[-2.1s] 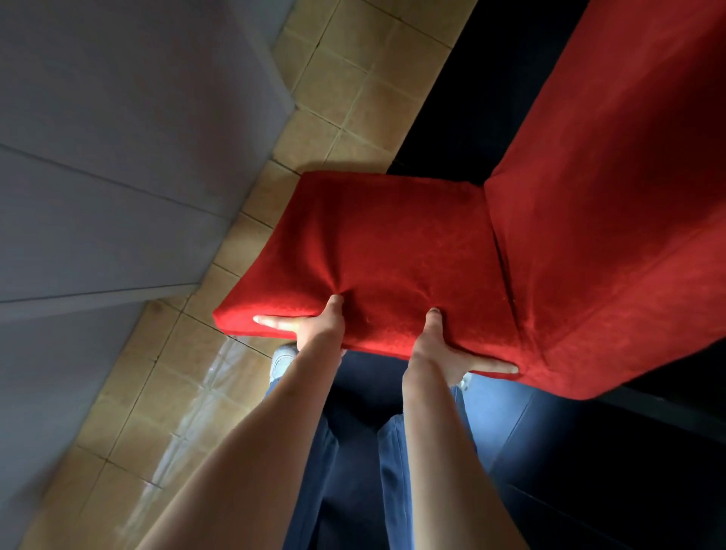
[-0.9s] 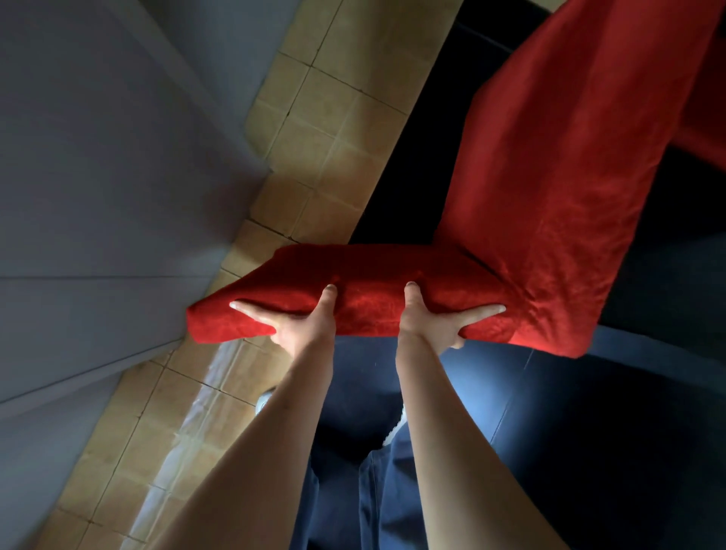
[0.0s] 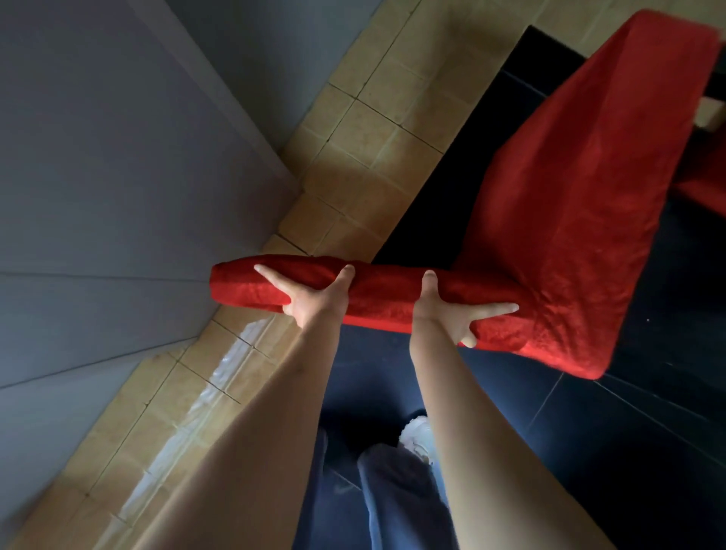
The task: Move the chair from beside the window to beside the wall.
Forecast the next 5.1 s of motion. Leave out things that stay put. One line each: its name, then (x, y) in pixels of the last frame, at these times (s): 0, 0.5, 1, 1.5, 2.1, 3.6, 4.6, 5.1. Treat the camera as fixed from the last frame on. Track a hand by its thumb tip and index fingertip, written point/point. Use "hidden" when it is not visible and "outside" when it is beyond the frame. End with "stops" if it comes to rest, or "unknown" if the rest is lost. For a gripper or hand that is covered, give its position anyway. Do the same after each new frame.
red fabric-covered chair: (494, 282) (487, 274) (462, 267) (444, 272) (461, 270) (575, 236) outside hidden

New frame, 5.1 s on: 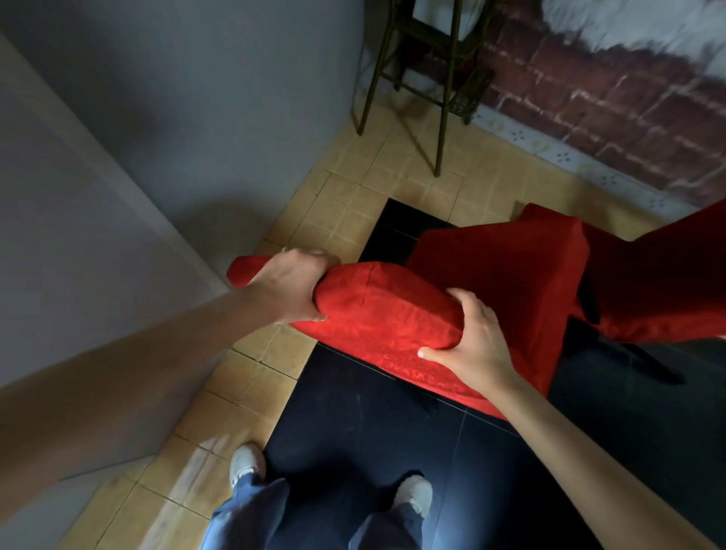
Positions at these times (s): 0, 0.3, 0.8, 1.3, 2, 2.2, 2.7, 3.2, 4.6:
red fabric-covered chair: (454, 295) (488, 315) (549, 360) (628, 387) (701, 431) (686, 433) outside outside outside
left hand: (325, 319)/(333, 279) (369, 352)/(377, 307) (453, 414)/(465, 327) (477, 438)/(511, 331) (527, 469)/(590, 380) (543, 473)/(574, 386) (648, 526)/(661, 459) outside/(679, 522) outside
right hand: (415, 350)/(444, 290) (467, 372)/(491, 342) (575, 436)/(602, 400) (674, 519)/outside outside outside outside outside outside

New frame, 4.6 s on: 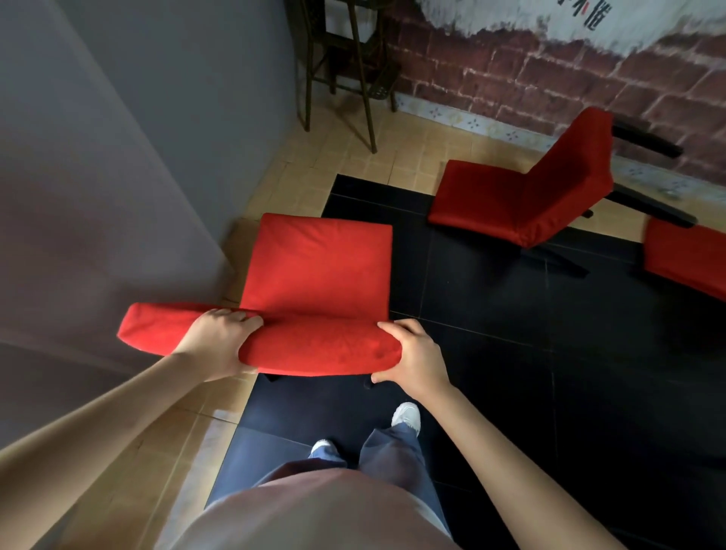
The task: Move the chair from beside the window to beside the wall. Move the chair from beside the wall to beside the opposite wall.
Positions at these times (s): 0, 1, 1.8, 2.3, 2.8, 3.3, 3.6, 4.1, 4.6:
red fabric-covered chair: (312, 312) (302, 323) (288, 324) (288, 324) (288, 324) (288, 324) hidden hidden hidden
red fabric-covered chair: (533, 198) (533, 198) (533, 198) (533, 198) (533, 198) (533, 198) (533, 198) (533, 198) (509, 204)
left hand: (243, 390)/(247, 338) (299, 373)/(307, 310) (517, 251)/(505, 216) (497, 182)/(486, 161) (509, 139)/(500, 127) (502, 135)/(490, 128) (483, 175)/(472, 170) (463, 220)/(448, 210) (465, 214)/(440, 220)
right hand: (368, 379)/(378, 321) (383, 358)/(397, 307) (578, 255)/(580, 240) (563, 186)/(567, 181) (557, 146)/(563, 150) (534, 147)/(540, 154) (510, 179)/(521, 186) (486, 217)/(506, 220) (488, 221)/(511, 231)

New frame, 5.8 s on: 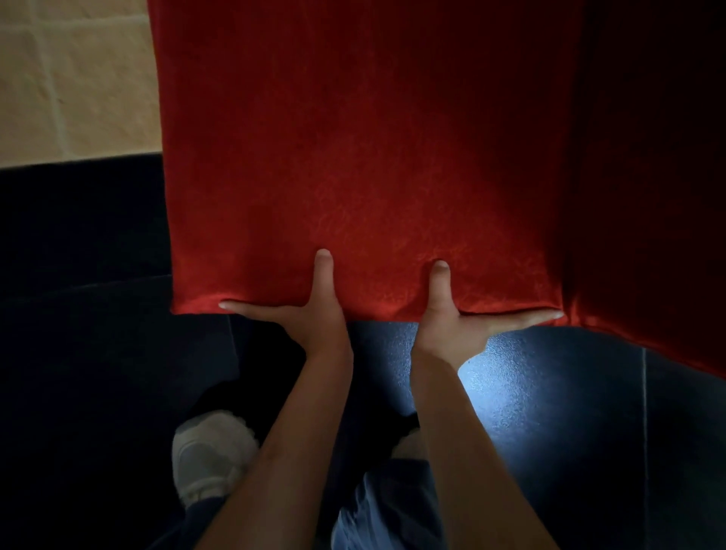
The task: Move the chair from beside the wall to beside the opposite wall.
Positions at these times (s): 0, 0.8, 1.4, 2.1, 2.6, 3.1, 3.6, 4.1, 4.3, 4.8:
red fabric-covered chair: (522, 170) (577, 124) outside (658, 15) (655, 64) (584, 64) outside outside outside hidden
left hand: (326, 250)/(223, 302) (309, 218)/(185, 292) (286, 107)/(134, 281) unknown
right hand: (438, 262)/(553, 308) (468, 228)/(570, 303) (543, 88)/outside unknown

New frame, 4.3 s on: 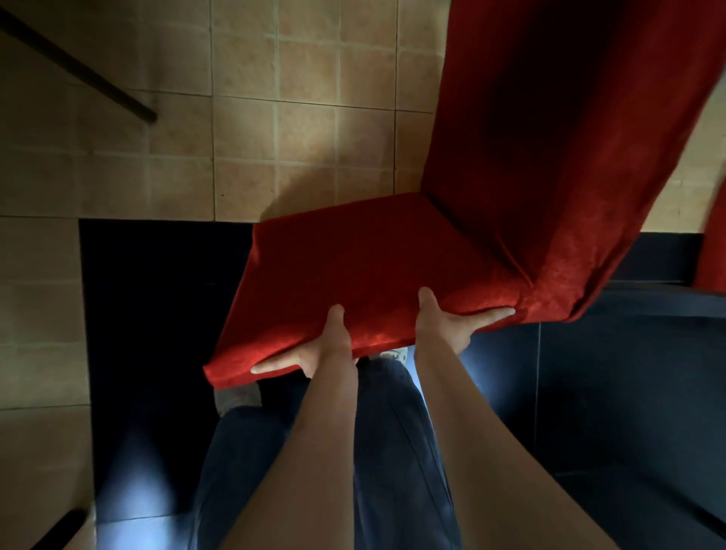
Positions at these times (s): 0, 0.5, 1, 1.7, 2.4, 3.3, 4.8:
red fabric-covered chair: (476, 232) (402, 216) (396, 202) (394, 193) (341, 205) (359, 216) (315, 195)
left hand: (341, 304)/(316, 338) (280, 305)/(281, 333) (270, 286)/(258, 335) (249, 275)/(250, 327) (193, 389)/(148, 337) (199, 378)/(164, 328) (166, 369)/(127, 337)
right hand: (423, 289)/(512, 311) (356, 270)/(453, 265) (349, 251)/(447, 246) (344, 229)/(445, 238) (255, 352)/(248, 270) (286, 346)/(257, 270) (278, 307)/(273, 273)

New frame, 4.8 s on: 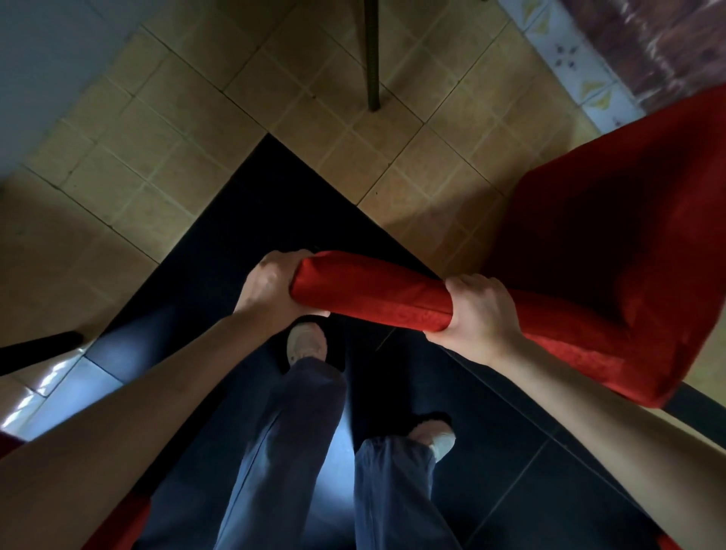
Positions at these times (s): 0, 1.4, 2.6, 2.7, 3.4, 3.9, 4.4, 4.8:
red fabric-covered chair: (544, 289) outside outside outside outside outside hidden hidden
left hand: (329, 313)/(318, 270) (606, 282)/(656, 146) unknown
right hand: (432, 329)/(457, 308) (675, 337)/outside outside outside outside outside unknown

